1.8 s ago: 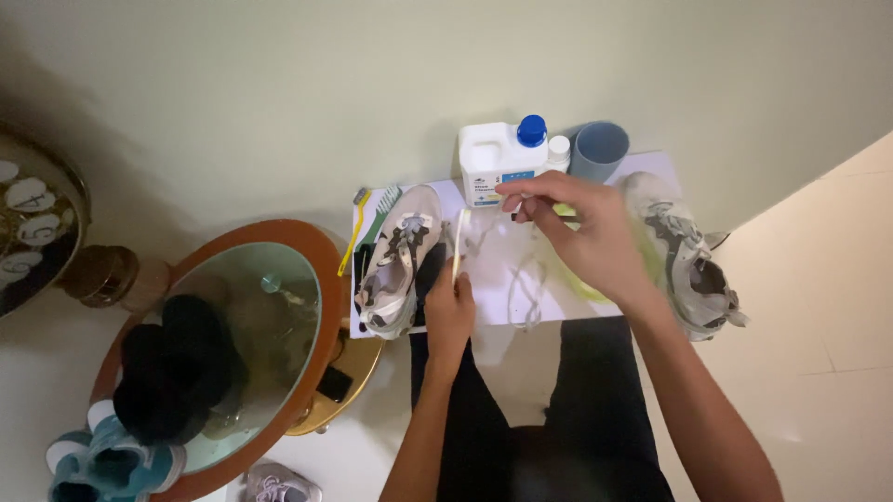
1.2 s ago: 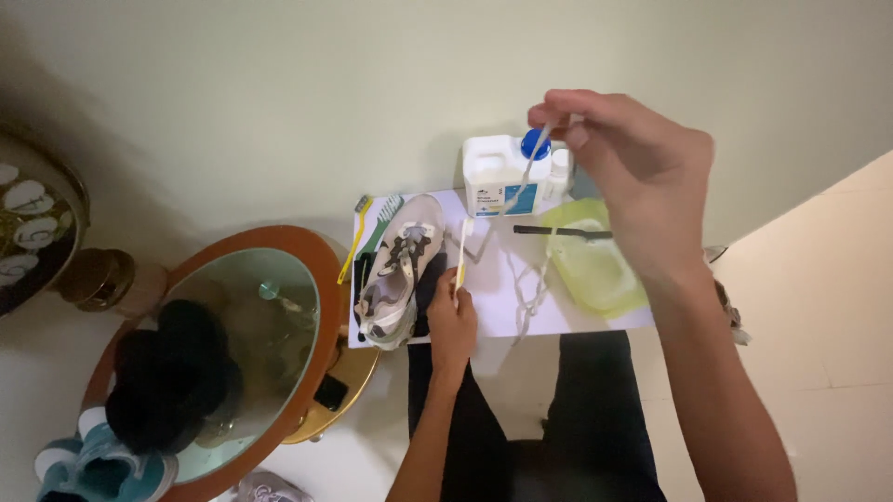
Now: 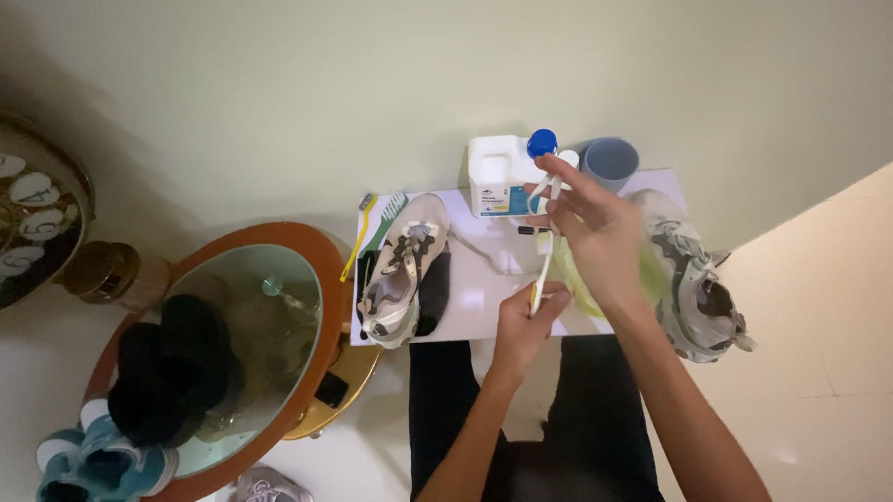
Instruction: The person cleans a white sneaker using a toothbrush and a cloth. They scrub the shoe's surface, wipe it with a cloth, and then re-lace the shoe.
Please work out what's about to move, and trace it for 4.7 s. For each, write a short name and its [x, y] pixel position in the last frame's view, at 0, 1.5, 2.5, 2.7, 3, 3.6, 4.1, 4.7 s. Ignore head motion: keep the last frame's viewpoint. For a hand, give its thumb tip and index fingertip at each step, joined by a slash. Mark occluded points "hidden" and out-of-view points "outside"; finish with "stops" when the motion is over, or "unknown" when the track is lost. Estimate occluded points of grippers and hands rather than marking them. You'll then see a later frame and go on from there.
yellow and white toothbrush: [541, 279] [484, 253] [484, 244] [474, 244] [469, 240] [478, 243] [490, 241] [472, 247]
white shoelace: [537, 244] [524, 281] [521, 281] [522, 286] [526, 275] [521, 287] [524, 293] [527, 271]
left hand: [565, 295]/[566, 287] [499, 262]/[510, 272] [497, 261]/[505, 268] [489, 262]/[497, 270] [488, 262]/[495, 270] [490, 259]/[501, 266] [501, 262]/[502, 272] [486, 264]/[491, 272]
right hand: [554, 208]/[548, 153] [522, 250]/[515, 269] [507, 239]/[505, 242] [501, 261]/[507, 265] [526, 228]/[516, 234] [512, 235]/[506, 250] [505, 251]/[507, 269] [545, 221]/[537, 228]

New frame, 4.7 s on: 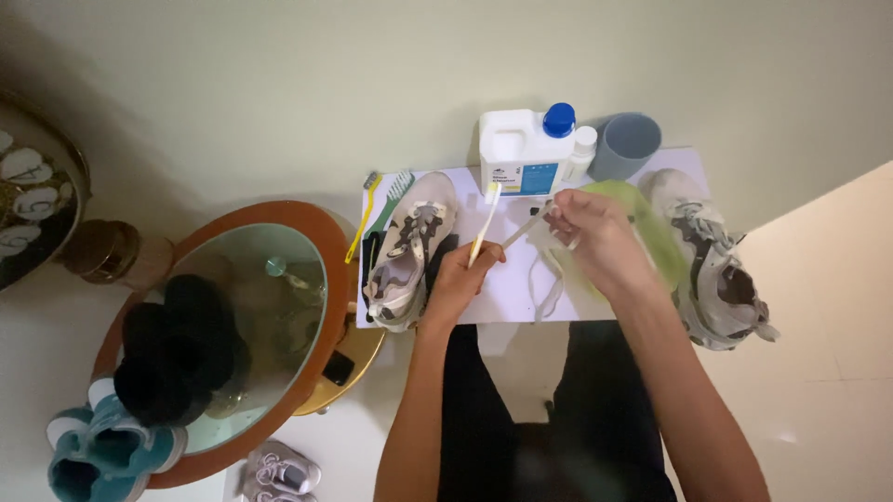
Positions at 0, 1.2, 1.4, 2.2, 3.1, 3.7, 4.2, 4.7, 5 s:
yellow and white toothbrush: [483, 230] [492, 232] [501, 226] [530, 251] [611, 250] [602, 247] stops
white shoelace: [541, 258] [540, 272] [544, 272] [556, 275] [551, 301] [530, 280] [538, 276] stops
white and gray sneaker: [410, 251] [410, 251] [410, 251] [410, 251] [410, 251] [410, 251] [439, 235] [456, 242] [456, 246]
black cloth: [438, 262] [438, 262] [438, 262] [438, 262] [438, 262] [445, 258] [475, 230] [493, 245] [493, 245]
left hand: [498, 249]/[503, 257] [473, 256]/[472, 233] [476, 250]/[480, 226] [524, 270]/[505, 231] [571, 255]/[596, 219] [449, 275]/[449, 280] [492, 248]/[494, 249] [504, 273]/[507, 277] [508, 268]/[512, 271]
right hand: [563, 205]/[554, 213] [542, 233]/[537, 236] [547, 236]/[540, 233] [569, 249]/[574, 241] [568, 287]/[561, 282] [538, 289]/[531, 281] [528, 304]/[519, 291] [528, 301]/[523, 288] [531, 302]/[527, 290]

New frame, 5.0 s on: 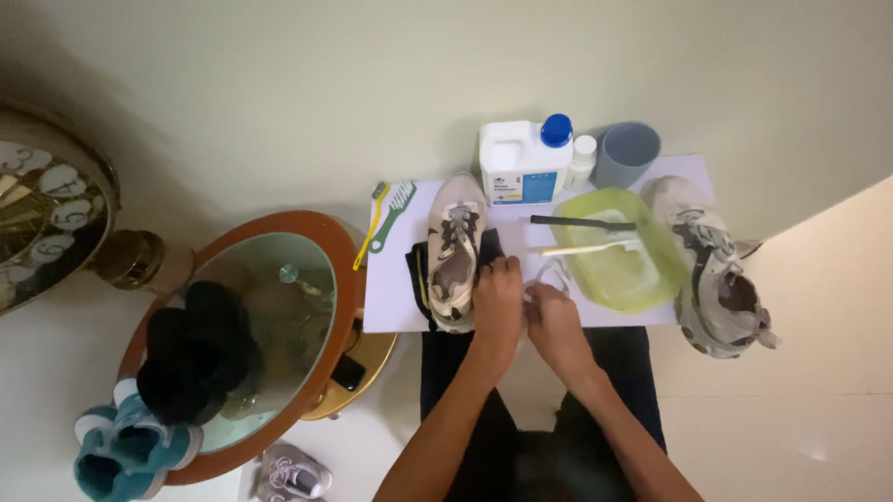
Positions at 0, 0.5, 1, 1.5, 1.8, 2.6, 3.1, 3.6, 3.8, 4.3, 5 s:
white shoelace: [544, 279] [515, 285] [501, 268] [524, 261] [525, 260] [569, 257] [540, 209] [549, 196] [522, 222] [570, 187] [537, 239]
black cloth: [488, 250] [476, 254] [402, 264] stops
left hand: [508, 273]/[512, 276] [485, 280]/[489, 262] [523, 312]/[508, 259] [479, 236]/[500, 221] [490, 216]/[507, 189] [539, 270]/[556, 262] [507, 234]/[520, 233] [494, 228]/[505, 248] [499, 225]/[508, 246] [513, 239]/[512, 262] [516, 230]/[522, 243]
right hand: [531, 307]/[527, 295] [514, 274]/[511, 269] [496, 240]/[481, 231] [528, 236]/[521, 215] [534, 256]/[529, 266] [599, 190]/[577, 178] [575, 204]/[562, 212] [572, 205]/[576, 209] [513, 233]/[535, 252] [610, 155]/[606, 189] [536, 246]/[559, 260]

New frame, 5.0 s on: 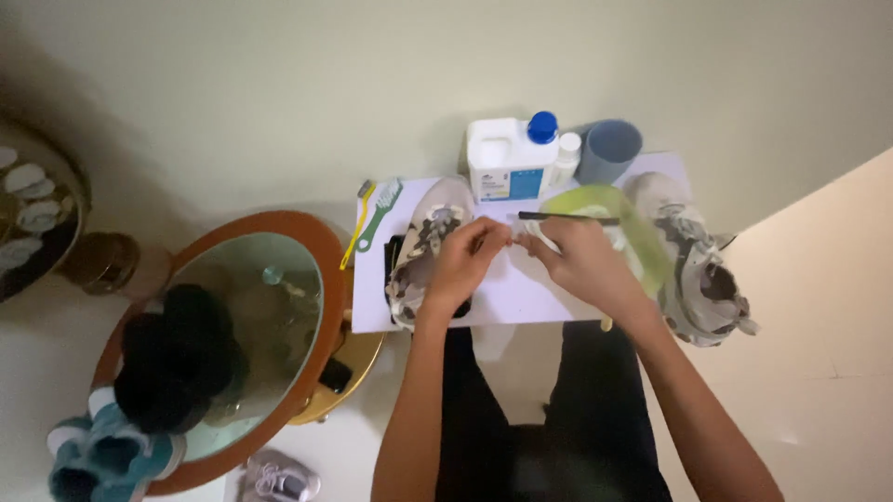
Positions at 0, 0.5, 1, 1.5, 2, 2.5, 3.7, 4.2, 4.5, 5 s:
yellow and white toothbrush: [610, 293] [610, 293] [610, 293] [610, 293] [610, 293] [623, 270] [501, 303] [518, 317] [516, 314] [493, 299]
white shoelace: [527, 234] [529, 284] [536, 289] [527, 286] [527, 286] [519, 280] [540, 299] stops
left hand: [507, 226]/[513, 239] [504, 233]/[504, 233] [519, 283]/[517, 257] [505, 242]/[511, 234] [499, 232]/[504, 231] [657, 315]/[615, 275] [470, 324]/[478, 319] [491, 335]/[495, 338] [494, 324]/[492, 338] [468, 316]/[468, 340]
right hand: [526, 241]/[549, 255] [527, 293]/[524, 312] [537, 296]/[545, 314] [535, 310]/[535, 311] [536, 312]/[536, 305] [546, 313]/[543, 307] [548, 318]/[551, 305] [555, 318]/[554, 311] stops

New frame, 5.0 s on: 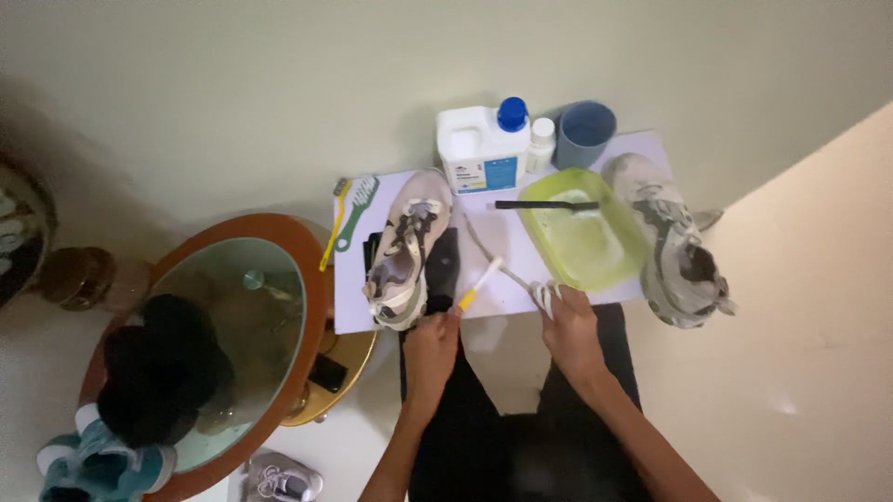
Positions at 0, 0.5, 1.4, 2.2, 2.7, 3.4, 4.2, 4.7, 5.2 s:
yellow and white toothbrush: [473, 291] [475, 293] [471, 289] [494, 301] [516, 307] [517, 315] [479, 290] [449, 278] [467, 291]
left hand: [450, 310]/[451, 335] [450, 308]/[450, 343] [449, 312]/[449, 339] [462, 322]/[469, 325] [500, 338]/[506, 305] [497, 344]/[503, 314] [472, 324]/[471, 291] [441, 318]/[441, 287] [451, 335]/[458, 296]
right hand: [543, 302]/[540, 294] [540, 300]/[537, 300] [538, 296]/[539, 301] [548, 310]/[550, 292] [553, 300]/[559, 304] [549, 303]/[561, 315] [549, 302]/[559, 309] [555, 300]/[576, 329] [560, 306]/[579, 326]

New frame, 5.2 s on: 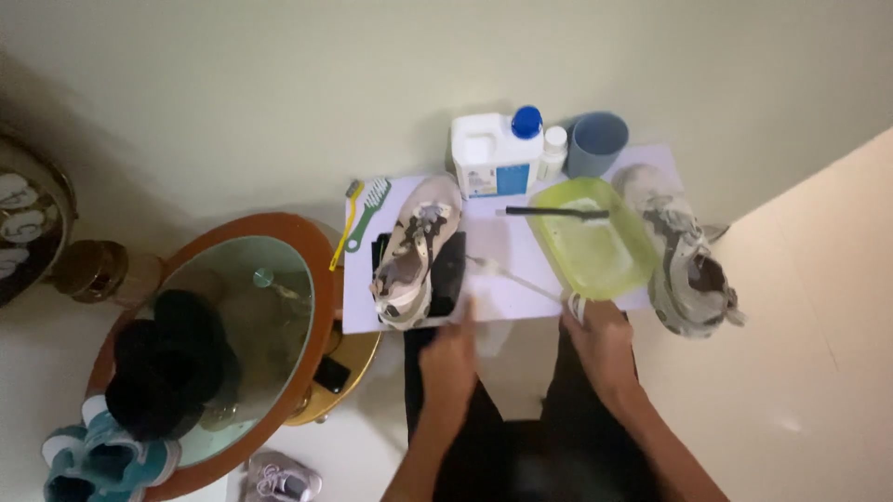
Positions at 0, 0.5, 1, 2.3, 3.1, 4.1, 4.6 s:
yellow and white toothbrush: [476, 294] [497, 303] [486, 296] [533, 319] [537, 317] [500, 300] [521, 315]
left hand: [459, 337]/[467, 298] [480, 345]/[489, 309] [471, 339]/[479, 301] [513, 359]/[522, 324] [518, 362]/[526, 325] [473, 343]/[490, 303] [501, 352]/[507, 316]
right hand: [569, 312]/[587, 332] [568, 311]/[585, 323] [570, 309]/[590, 332] [564, 313]/[580, 326] [565, 310]/[581, 326] [559, 308]/[572, 313] [557, 307]/[581, 329]

